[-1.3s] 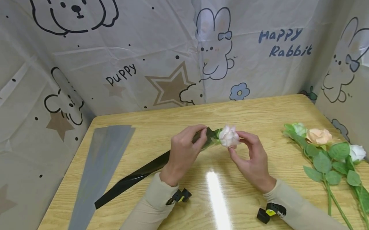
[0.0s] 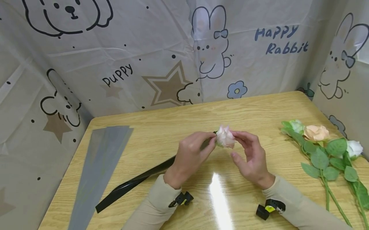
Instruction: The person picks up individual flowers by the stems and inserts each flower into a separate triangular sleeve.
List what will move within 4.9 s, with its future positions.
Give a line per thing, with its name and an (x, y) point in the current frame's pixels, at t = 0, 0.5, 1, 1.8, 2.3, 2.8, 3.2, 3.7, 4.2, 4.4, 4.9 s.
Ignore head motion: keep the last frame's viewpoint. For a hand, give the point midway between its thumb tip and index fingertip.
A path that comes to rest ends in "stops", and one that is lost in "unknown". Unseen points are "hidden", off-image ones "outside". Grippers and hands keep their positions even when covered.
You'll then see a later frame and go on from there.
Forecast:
pale pink rose: (224, 137) (223, 142) (221, 149) hidden hidden hidden (222, 149) (229, 146) (205, 110) (187, 89) (183, 95)
black triangular sleeve: (160, 168) (161, 171) (161, 172) (164, 174) (164, 174) (162, 176) (203, 151) (203, 163) (186, 149) (189, 134) (196, 143)
left hand: (210, 137) (212, 138) (214, 140) (221, 146) (221, 146) (219, 143) (212, 142) (214, 145) (193, 116) (180, 102) (177, 106)
right hand: (229, 141) (225, 145) (222, 150) (221, 156) (220, 154) (221, 148) (232, 135) (243, 125) (266, 112) (268, 111) (264, 113)

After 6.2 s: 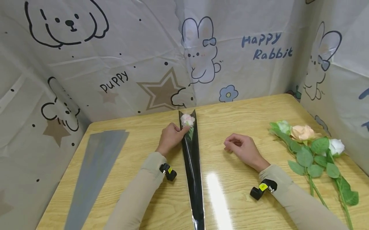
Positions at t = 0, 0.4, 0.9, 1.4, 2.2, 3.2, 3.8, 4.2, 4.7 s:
grey translucent triangular sleeve: hidden hidden hidden (96, 166) (91, 169) (123, 146) (143, 145) (148, 155) (149, 170)
left hand: (180, 129) (175, 127) (148, 126) (123, 135) (119, 144) (116, 113) (133, 106) (161, 114) (195, 138)

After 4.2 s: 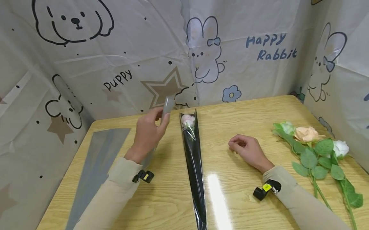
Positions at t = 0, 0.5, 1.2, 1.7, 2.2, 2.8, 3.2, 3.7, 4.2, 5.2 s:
grey translucent triangular sleeve: (151, 153) (152, 169) (172, 164) (174, 165) (174, 166) (176, 162) stops
left hand: (165, 113) (198, 137) (217, 151) (220, 143) (222, 142) (224, 142) (224, 142) (223, 141) (222, 141) (218, 137)

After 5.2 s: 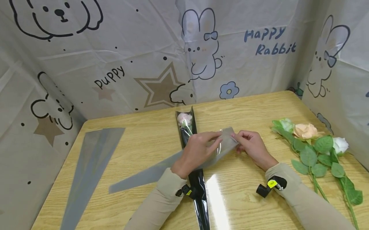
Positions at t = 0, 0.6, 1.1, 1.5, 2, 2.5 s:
right hand: (227, 137) (236, 126) (263, 119) (283, 122) (289, 134) (284, 136)

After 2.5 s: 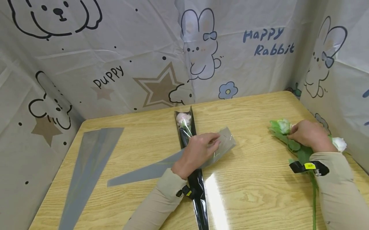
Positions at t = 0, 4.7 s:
light green rose: (302, 151) (301, 103)
right hand: (282, 135) (301, 94)

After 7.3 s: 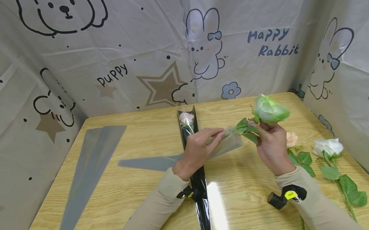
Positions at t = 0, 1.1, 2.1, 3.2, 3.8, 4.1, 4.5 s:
light green rose: (249, 124) (239, 133) (236, 133) (237, 132) (237, 132) (236, 135) (233, 139)
right hand: (245, 119) (229, 131) (239, 131) (215, 143) (220, 138) (219, 140) (214, 145)

